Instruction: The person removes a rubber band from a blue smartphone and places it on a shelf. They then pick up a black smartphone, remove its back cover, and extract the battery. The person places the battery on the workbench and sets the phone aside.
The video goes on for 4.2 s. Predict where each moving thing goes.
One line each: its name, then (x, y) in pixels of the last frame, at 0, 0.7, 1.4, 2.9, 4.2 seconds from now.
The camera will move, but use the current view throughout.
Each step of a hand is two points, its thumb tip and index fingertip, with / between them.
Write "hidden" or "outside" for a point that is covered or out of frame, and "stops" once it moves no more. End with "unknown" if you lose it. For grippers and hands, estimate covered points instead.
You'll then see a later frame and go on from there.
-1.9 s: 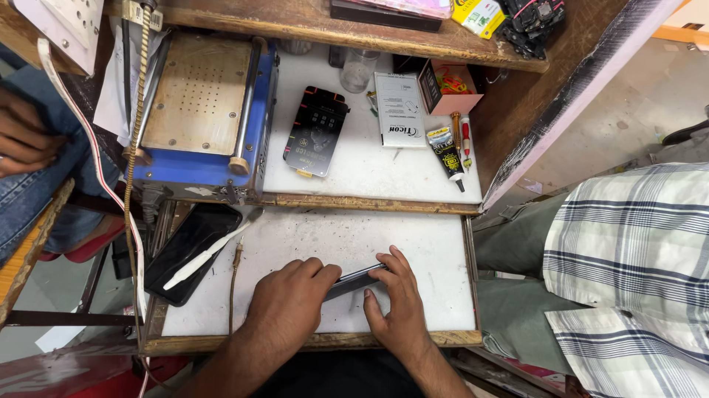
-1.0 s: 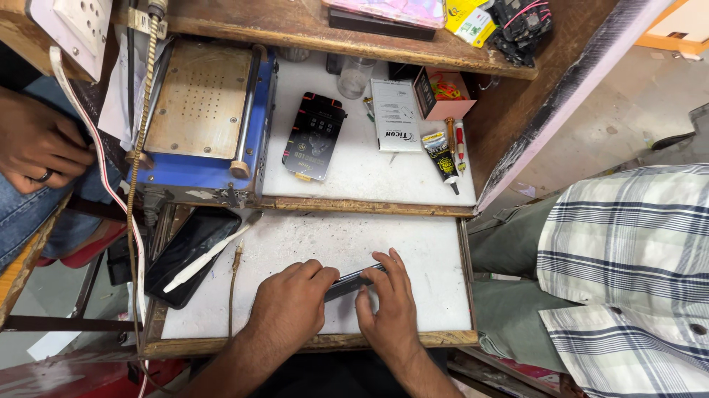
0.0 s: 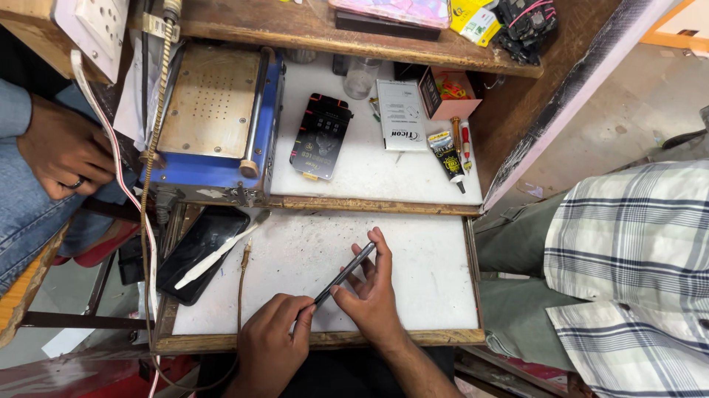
left hand: (313, 308)/(308, 301) (317, 305)/(313, 300) (316, 284)/(313, 280) (328, 272)/(324, 269) (322, 278)/(314, 275)
right hand: (334, 289)/(372, 232) (335, 297)/(375, 232) (317, 292)/(368, 234) (315, 284)/(358, 233) (347, 287)/(366, 240)

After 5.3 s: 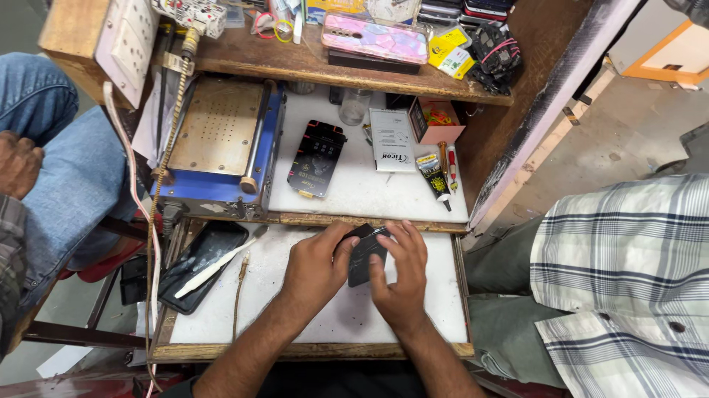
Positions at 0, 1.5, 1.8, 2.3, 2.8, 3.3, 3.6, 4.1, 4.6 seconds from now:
black smartphone body: (367, 253) (371, 269) (361, 271) (362, 270) stops
left hand: (357, 238)/(351, 233) (351, 288)/(349, 287) (332, 300)/(338, 291) (342, 294)/(343, 290) (346, 292)/(344, 292) (347, 289)/(342, 290) (338, 295)/(344, 291) (341, 298)/(344, 289) (344, 305)/(343, 299)
right hand: (377, 255)/(383, 236) (366, 270)/(383, 264) (355, 277)/(371, 268) (356, 277)/(373, 268) (354, 277)/(370, 267) (357, 273)/(371, 262) (354, 276)/(365, 263) (355, 276)/(366, 263) (361, 278)/(370, 263)

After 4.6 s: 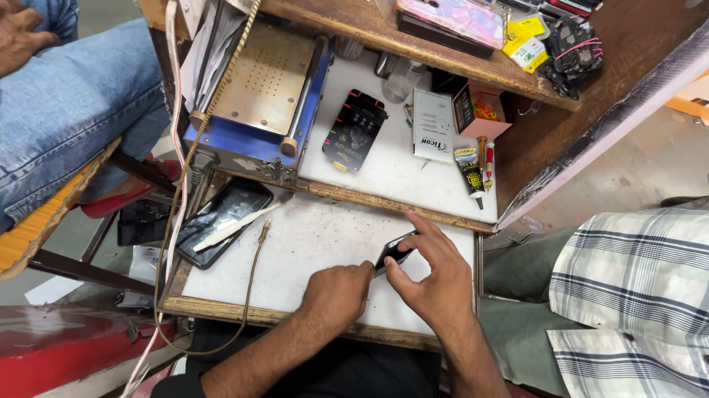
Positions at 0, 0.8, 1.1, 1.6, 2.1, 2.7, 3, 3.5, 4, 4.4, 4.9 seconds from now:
black smartphone body: (394, 251) (411, 258) (414, 257) (407, 259) (413, 256) (412, 253) (405, 255) (402, 255) stops
black phone back cover: (397, 253) (411, 261) (415, 260) (408, 261) (414, 258) (413, 255) (406, 257) (402, 257) stops
left hand: (362, 285)/(362, 279) (378, 274)/(373, 272) (381, 274)/(378, 271) (372, 276)/(369, 273) (377, 273)/(380, 271) (377, 266)/(378, 267) (375, 270)/(368, 271) (368, 270)/(361, 270) (376, 267)/(369, 268) (369, 268)/(362, 270) (365, 269)/(356, 270)
right hand: (392, 262)/(406, 249) (452, 244)/(454, 251) (454, 245)/(453, 253) (450, 245)/(449, 253) (450, 246)/(448, 254) (446, 241)/(446, 249) (445, 240)/(444, 248) (443, 240)/(442, 248) (441, 238)/(441, 247) stops

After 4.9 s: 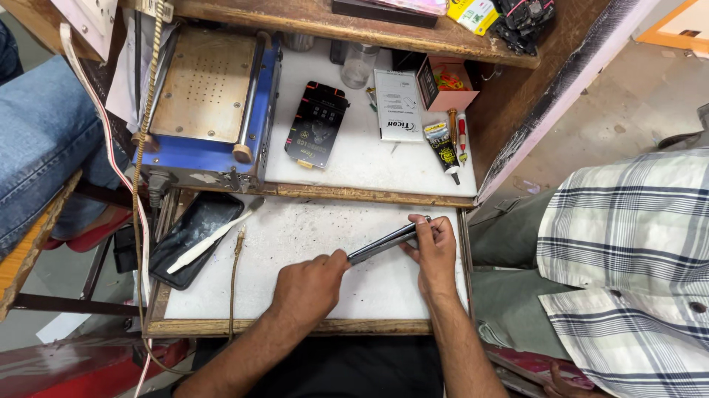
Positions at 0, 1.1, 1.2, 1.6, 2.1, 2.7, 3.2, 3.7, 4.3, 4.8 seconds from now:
black smartphone body: (383, 243) (385, 244) (385, 247) (386, 245) (379, 248) (380, 247) (381, 249) (383, 247) (380, 242) (361, 236)
black phone back cover: (384, 247) (386, 247) (386, 250) (387, 248) (380, 252) (381, 251) (382, 259) (386, 266) (388, 268) (359, 272)
left hand: (346, 265)/(338, 267) (346, 272)/(335, 274) (343, 279)/(330, 281) (331, 279)/(332, 278) (320, 279)/(323, 275) (327, 279)/(327, 273) (322, 285)/(324, 273) (275, 247)/(264, 225) (361, 300)/(360, 281) (335, 257)/(327, 244)
right hand: (421, 220)/(424, 230) (425, 221)/(427, 231) (425, 221)/(428, 232) (425, 225)/(427, 234) (410, 238)/(411, 240) (413, 240)/(410, 238) (412, 251)/(410, 237) (411, 267)/(408, 235) (407, 273)/(404, 225) (386, 252)/(378, 245)

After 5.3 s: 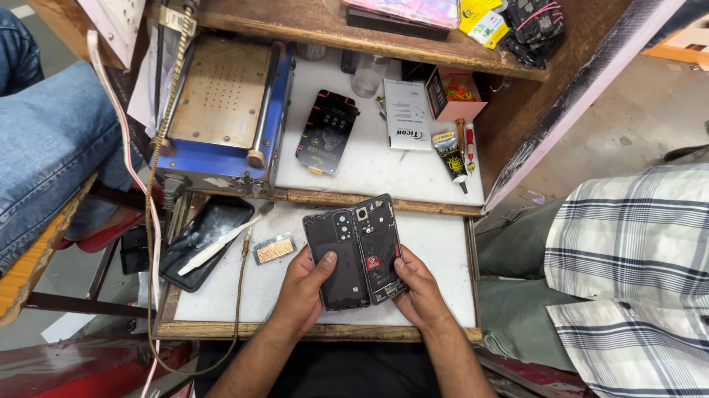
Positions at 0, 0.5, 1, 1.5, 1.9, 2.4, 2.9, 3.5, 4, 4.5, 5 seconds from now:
black smartphone body: (380, 249) (380, 256) (379, 264) (387, 245) (379, 246) (368, 272) stops
black phone back cover: (337, 259) (332, 262) (305, 274) (276, 264) (266, 266) (266, 266) (277, 260) (308, 246) (361, 269) (374, 275) (319, 247)
left hand: (332, 252)/(343, 239) (329, 254)/(338, 236) (301, 266)/(313, 246) (273, 259)/(265, 232) (338, 268)/(338, 248) (331, 269)/(337, 255) (278, 300)/(262, 253) (301, 267)/(297, 235) (352, 289)/(359, 259) (357, 297)/(368, 266) (290, 246)/(327, 229)
right hand: (398, 257)/(378, 241) (400, 261)/(376, 246) (399, 264)/(373, 251) (393, 261)/(382, 240) (372, 286)/(370, 245) (411, 249)/(408, 232) (419, 251)/(414, 243) (383, 257)/(381, 247) (389, 257)/(382, 262) (385, 271)/(389, 271) (441, 311)/(434, 312)

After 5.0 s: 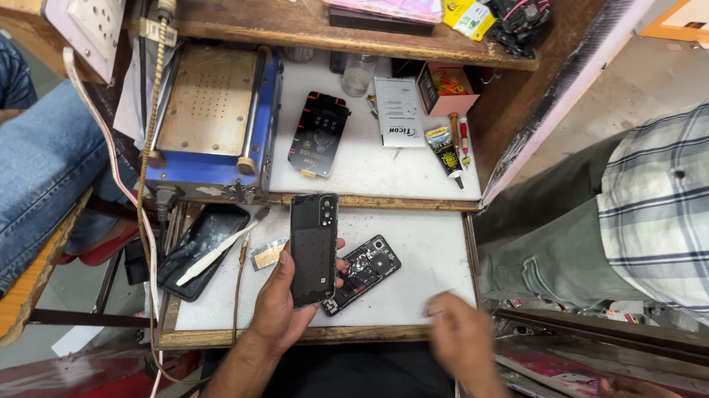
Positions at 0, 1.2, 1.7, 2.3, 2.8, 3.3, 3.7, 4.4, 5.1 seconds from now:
black phone back cover: (314, 250) (375, 277) (341, 254) (328, 263) (341, 266) (349, 268) (351, 268) (356, 264) (319, 247)
left hand: (283, 251)/(322, 232) (362, 308)/(367, 271) (332, 287)/(343, 255) (308, 272)/(341, 254) (332, 278)/(350, 267) (340, 280)/(358, 274) (341, 280)/(359, 275) (345, 290)/(351, 263) (316, 270)/(326, 254)
right hand: (441, 308)/(434, 310) (379, 267)/(379, 260) (368, 291)/(371, 288) (519, 289)/(525, 272) (359, 259)/(352, 260) (366, 266)/(358, 269) (367, 270)/(359, 271) (365, 268)/(361, 265) (342, 309)/(342, 307)

